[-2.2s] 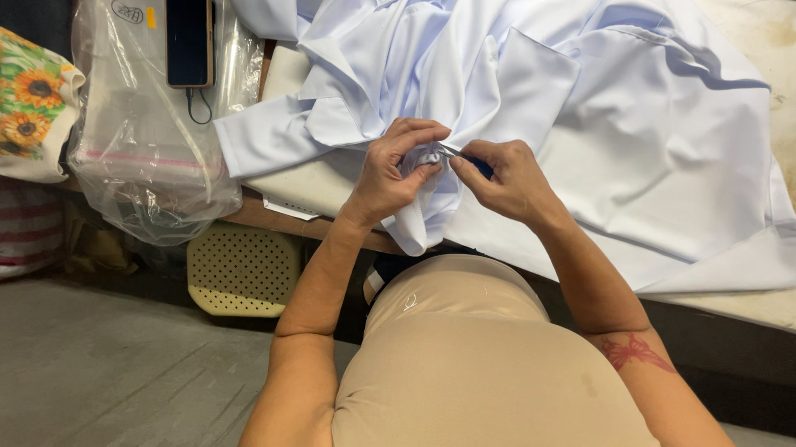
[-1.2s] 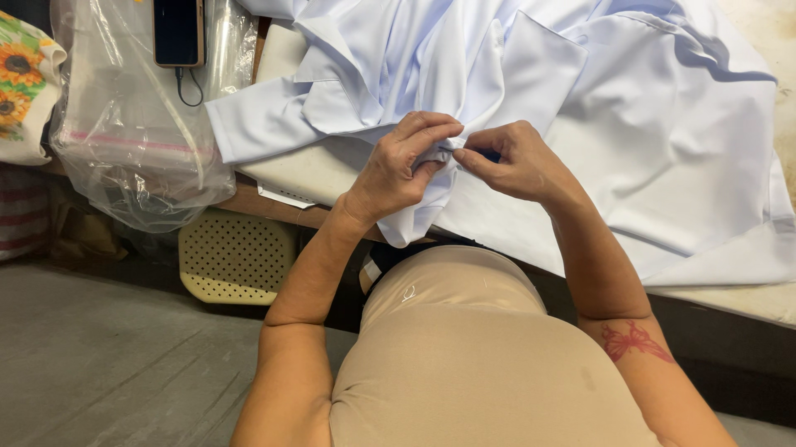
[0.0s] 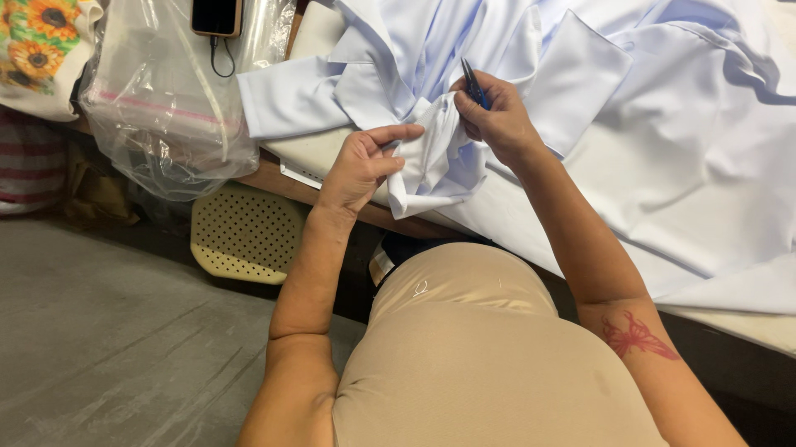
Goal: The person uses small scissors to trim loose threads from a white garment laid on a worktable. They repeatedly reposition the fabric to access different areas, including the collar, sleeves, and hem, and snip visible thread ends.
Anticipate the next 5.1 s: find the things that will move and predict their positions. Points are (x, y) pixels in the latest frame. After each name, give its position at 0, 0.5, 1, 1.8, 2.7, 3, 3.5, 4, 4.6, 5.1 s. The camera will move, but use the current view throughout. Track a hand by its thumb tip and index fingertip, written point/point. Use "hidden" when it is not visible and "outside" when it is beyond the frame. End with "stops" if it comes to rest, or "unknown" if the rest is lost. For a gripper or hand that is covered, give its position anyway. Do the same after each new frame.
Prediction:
white garment: (547, 118) (550, 119) (545, 116) (554, 131) (557, 130) (554, 130) (559, 132) (556, 129) stops
blue thread snips: (474, 84) (476, 122) (490, 63) (590, 153) (676, 149) (661, 146) (499, 120) (531, 122) (551, 117) (556, 121)
left hand: (402, 166)/(419, 134) (379, 159)/(372, 134) (275, 128)/(274, 107) (432, 130)/(437, 114) (399, 32)/(395, 42) (416, 112)/(410, 95) (403, 107)/(415, 97) (485, 135)/(488, 121) (497, 112)/(513, 84) (511, 114)/(509, 117)
right hand: (456, 95)/(453, 98) (455, 125)/(462, 105) (486, 64)/(476, 54) (567, 154)/(592, 154) (654, 142)/(654, 155) (657, 150)/(667, 141) (477, 111)/(479, 114) (503, 133)/(509, 138) (526, 129)/(528, 134) (527, 128)/(524, 127)

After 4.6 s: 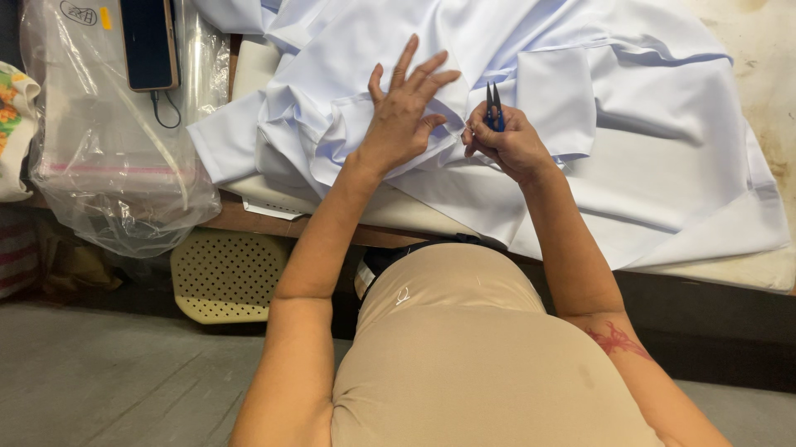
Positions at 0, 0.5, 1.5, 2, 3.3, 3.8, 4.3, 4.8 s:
blue thread snips: (494, 109) (500, 112) (492, 117) (502, 106) (476, 115) (469, 120) stops
left hand: (440, 114)/(448, 85) (454, 112)/(453, 116) (453, 129)/(447, 97) (454, 141)/(453, 124) (440, 112)/(453, 91) (439, 122)/(458, 99) (437, 127)/(458, 102) (430, 124)/(457, 100)
right hand: (473, 124)/(476, 128) (473, 124)/(471, 123) (461, 132)/(466, 130) (479, 113)/(483, 126) (468, 111)/(476, 115) (468, 108)/(461, 128) (468, 110)/(465, 127) (457, 120)/(466, 119)

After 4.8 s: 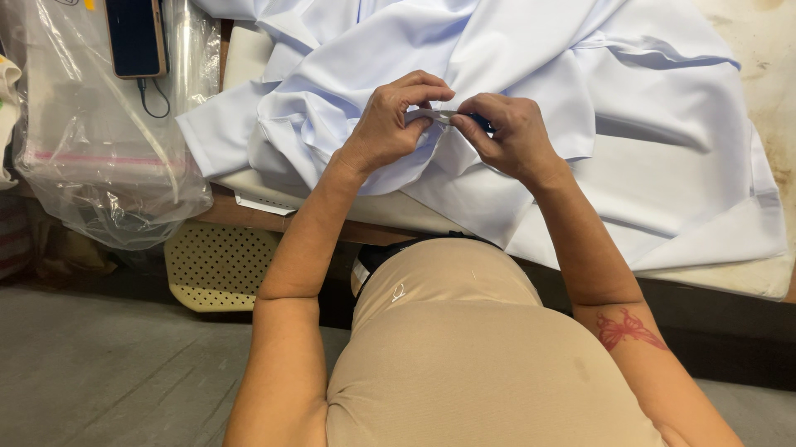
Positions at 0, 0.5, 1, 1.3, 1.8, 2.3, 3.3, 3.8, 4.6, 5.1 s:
blue thread snips: (468, 118) (458, 118) (510, 99) (489, 126) (480, 147) (458, 148) (498, 122) (492, 97) (449, 128) (477, 164)
left hand: (427, 121)/(453, 97) (429, 123)/(453, 98) (384, 70)/(326, 3) (462, 165)/(467, 119) (422, 138)/(411, 118) (424, 137)/(416, 110) (455, 154)/(453, 130) (444, 147)/(454, 141) (423, 130)/(427, 105) (363, 120)/(369, 62)
right hand: (454, 118)/(463, 117) (456, 120)/(468, 121) (489, 104)/(486, 107) (470, 132)/(468, 127) (458, 136)/(460, 129) (449, 139)/(445, 138) (474, 133)/(476, 137) (464, 110)/(466, 116) (436, 124)/(447, 126) (429, 173)/(473, 153)

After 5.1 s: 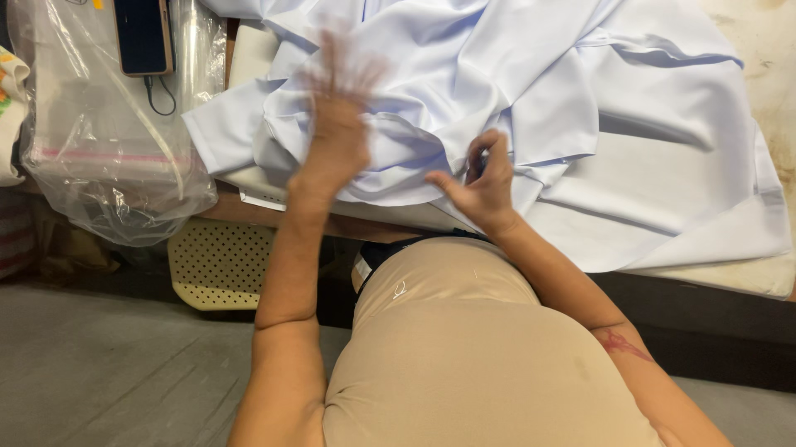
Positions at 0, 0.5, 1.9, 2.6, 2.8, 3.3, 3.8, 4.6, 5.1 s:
white garment: (498, 109) (499, 109) (512, 98) (507, 98) (509, 100) (511, 101) (518, 101) (494, 107) (500, 113)
blue thread snips: (480, 161) (510, 140) (540, 111) (496, 108) (492, 103) (479, 129) (495, 125) (571, 145) (659, 127)
left hand: (365, 118)/(371, 59) (422, 108)/(422, 106) (463, 121)/(448, 125) (443, 141)/(468, 138) (442, 138)/(473, 126) (449, 137)/(478, 117) (448, 137)/(467, 108) (475, 198)/(476, 150) (377, 145)/(374, 79)
right hand: (431, 171)/(475, 150) (480, 151)/(481, 151) (509, 116)/(508, 118) (475, 117)/(475, 125) (478, 107)/(484, 112) (481, 130)/(479, 141) (500, 125)/(498, 142) (562, 145)/(578, 140) (632, 125)/(642, 127)

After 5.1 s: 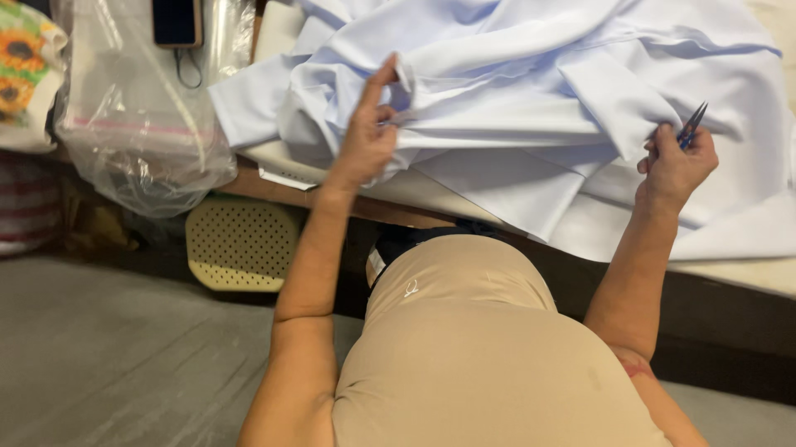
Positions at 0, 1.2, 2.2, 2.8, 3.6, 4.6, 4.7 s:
white garment: (522, 106) (524, 118) (503, 99) (504, 87) (497, 70) (477, 93) (477, 91)
blue thread snips: (690, 128) (711, 142) (658, 152) (687, 166) (544, 94) (612, 117) (617, 110)
left hand: (396, 132)/(397, 64) (366, 119)/(361, 17) (429, 156)/(431, 86) (446, 85)/(449, 74) (473, 69)/(478, 59) (523, 116)/(532, 113) (536, 114)/(544, 111)
right hand: (661, 125)/(672, 128) (691, 146)/(729, 152) (657, 151)/(666, 127) (684, 175)/(691, 156) (551, 101)/(544, 88) (612, 95)/(603, 105) (621, 98)/(603, 108)

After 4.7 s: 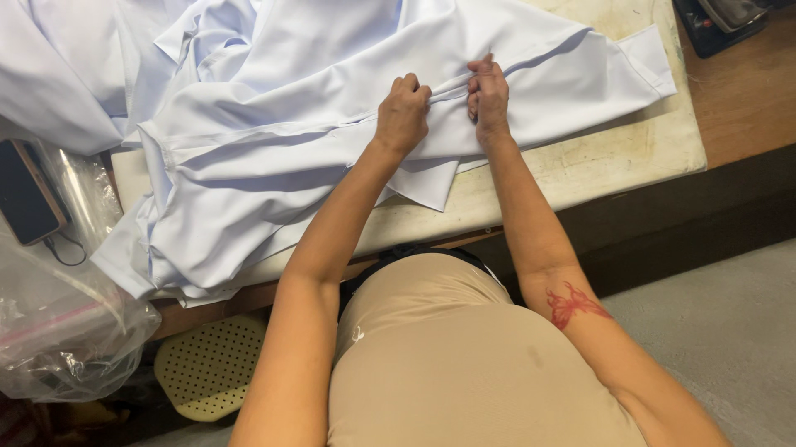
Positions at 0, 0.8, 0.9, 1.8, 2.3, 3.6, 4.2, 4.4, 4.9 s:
white garment: (361, 118) (366, 109) (365, 113) (348, 120) (352, 108) (332, 135) (335, 138) (338, 139) (343, 140)
blue thread snips: (485, 68) (456, 103) (450, 104) (623, 60) (640, 92) (556, 89) (558, 127) (546, 130) (543, 140)
left hand: (421, 110)/(425, 103) (424, 81)/(423, 84) (422, 83)/(421, 86) (319, 169)/(316, 140) (244, 192)/(222, 171) (453, 187)/(463, 177) (506, 159)/(502, 146) (512, 140)/(508, 137) (503, 128)/(500, 130)
right hand: (482, 57)/(473, 72) (443, 105)/(450, 97) (441, 105)/(448, 100) (597, 59)/(633, 52) (630, 86)/(621, 91) (538, 99)/(546, 98) (543, 117)/(538, 123) (534, 119)/(536, 121) (532, 143)/(538, 141)

